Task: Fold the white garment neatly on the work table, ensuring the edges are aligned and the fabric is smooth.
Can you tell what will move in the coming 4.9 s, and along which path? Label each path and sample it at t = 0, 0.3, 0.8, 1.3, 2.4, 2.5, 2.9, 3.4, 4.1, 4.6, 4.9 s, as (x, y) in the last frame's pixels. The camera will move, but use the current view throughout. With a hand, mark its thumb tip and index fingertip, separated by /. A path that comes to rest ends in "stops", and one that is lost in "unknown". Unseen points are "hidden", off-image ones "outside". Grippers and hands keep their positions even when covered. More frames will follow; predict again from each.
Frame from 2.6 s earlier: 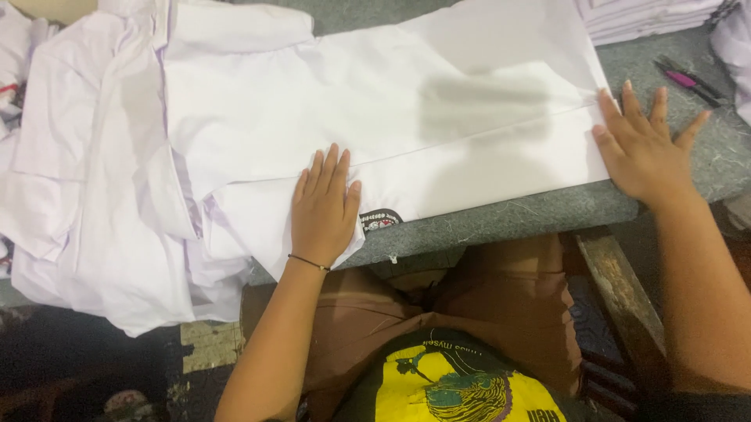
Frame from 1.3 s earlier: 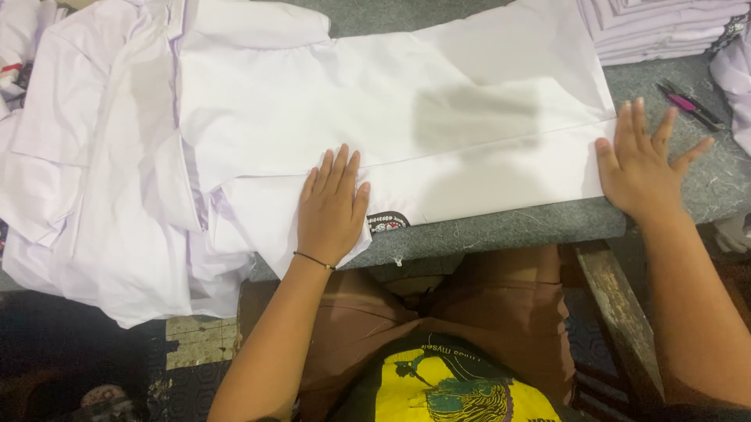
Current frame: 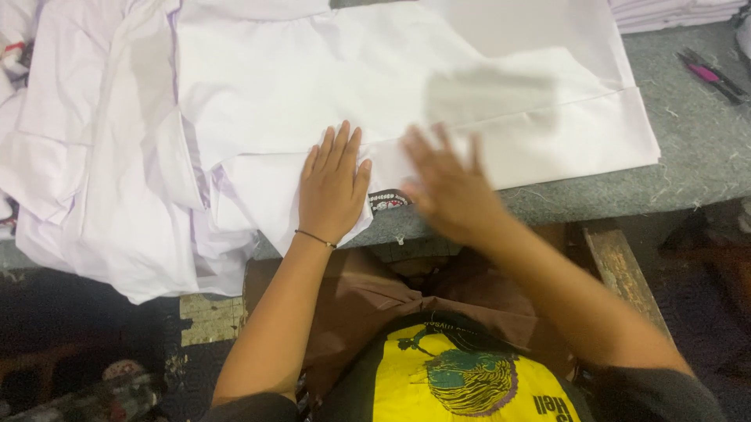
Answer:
left hand: (369, 162)/(359, 132) (369, 166)/(359, 135) (362, 161)/(359, 128) (255, 208)/(264, 178) (233, 139)/(218, 105) (269, 152)/(262, 124) (278, 162)/(257, 126) (291, 158)/(259, 120) (295, 150)/(264, 115) (291, 151)/(262, 110) (289, 151)/(261, 109)
right hand: (407, 188)/(404, 143) (452, 171)/(456, 125) (611, 124)/(645, 88) (392, 214)/(362, 200) (365, 82)/(362, 63) (329, 116)/(315, 96) (342, 119)/(326, 88) (305, 151)/(288, 119) (357, 80)/(353, 72) outside outside

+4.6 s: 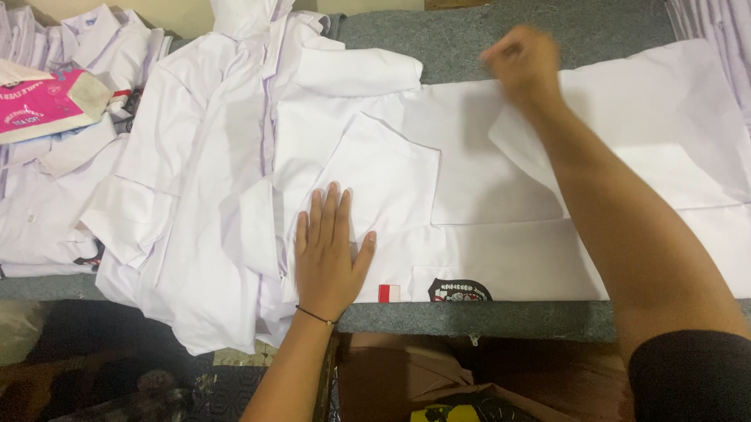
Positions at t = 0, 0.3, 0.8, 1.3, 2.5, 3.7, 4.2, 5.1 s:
white shirt with badge: (495, 188) (491, 189) (496, 190) (493, 194) (493, 193) (511, 199) (500, 202) (500, 198)
left hand: (369, 235)/(346, 192) (367, 234)/(345, 191) (369, 237)/(347, 194) (373, 239)/(348, 198) (368, 238)/(348, 196) (279, 119)/(258, 73) (388, 164)/(376, 124) (389, 160)/(376, 121)
right hand: (492, 55)/(485, 59) (507, 59)/(500, 41) (496, 76)/(483, 83) (460, 139)/(439, 157) (657, 66)/(640, 46) (625, 78)/(606, 68) (524, 107)/(524, 74) (581, 93)/(621, 52)

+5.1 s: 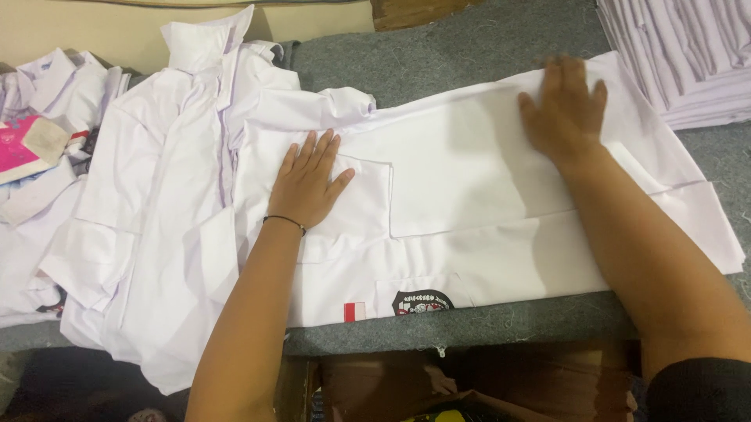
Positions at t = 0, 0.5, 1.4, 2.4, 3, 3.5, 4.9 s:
white shirt with badge: (460, 199) (459, 198) (458, 197) (449, 190) (424, 197) (424, 196) (418, 201)
right hand: (523, 96)/(553, 57) (532, 89)/(567, 60) (548, 89)/(564, 76) (393, 156)/(404, 152) (352, 197)/(356, 181) (370, 265)/(357, 268) (309, 272)/(285, 246)

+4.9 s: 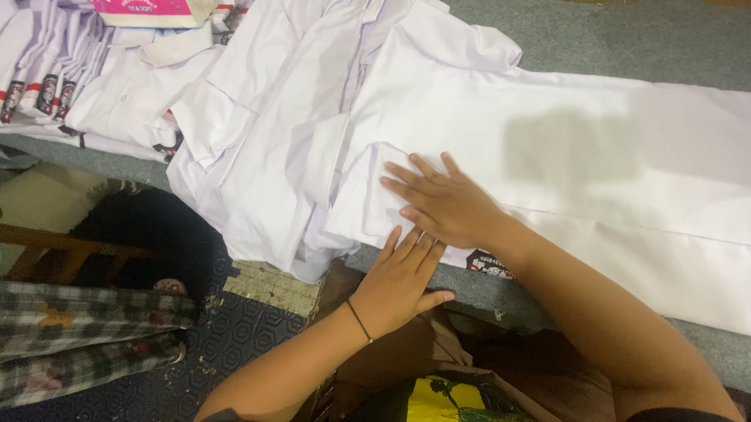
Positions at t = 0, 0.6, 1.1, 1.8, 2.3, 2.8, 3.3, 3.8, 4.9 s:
white shirt with badge: (542, 182) (540, 182) (530, 183) (528, 180) (525, 180) (523, 179) (539, 179) (544, 180) (552, 173)
left hand: (451, 296)/(445, 240) (461, 306)/(453, 240) (462, 303)/(455, 241) (457, 301)/(455, 241) (459, 299)/(454, 246) (450, 316)/(457, 256) (367, 261)/(372, 212) (375, 270)/(371, 208) (397, 156)/(416, 144)
right hand: (401, 212)/(383, 179) (382, 212)/(385, 157) (379, 206)/(368, 161) (387, 210)/(369, 188) (377, 230)/(355, 220) (386, 224)/(364, 230) (403, 173)/(389, 170) (410, 169)/(391, 167) (396, 245)/(400, 189)

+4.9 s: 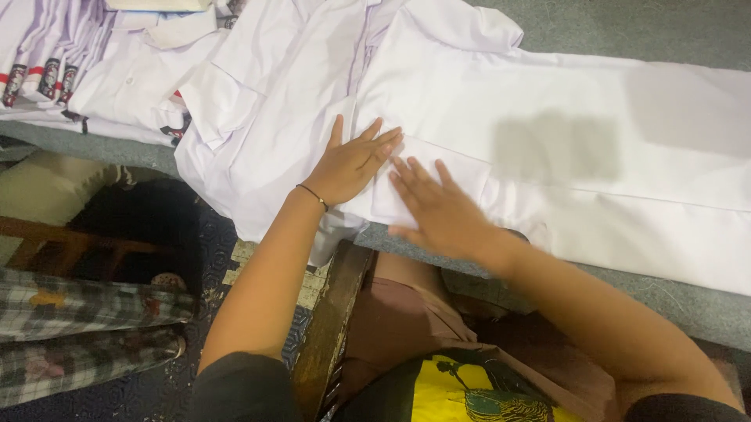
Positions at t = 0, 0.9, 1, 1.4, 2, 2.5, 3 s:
right hand: (388, 233)/(391, 178) (375, 252)/(372, 233) (387, 225)/(389, 183) (355, 259)/(348, 210) (388, 238)/(389, 184) (399, 219)/(392, 183) (393, 230)/(392, 198)

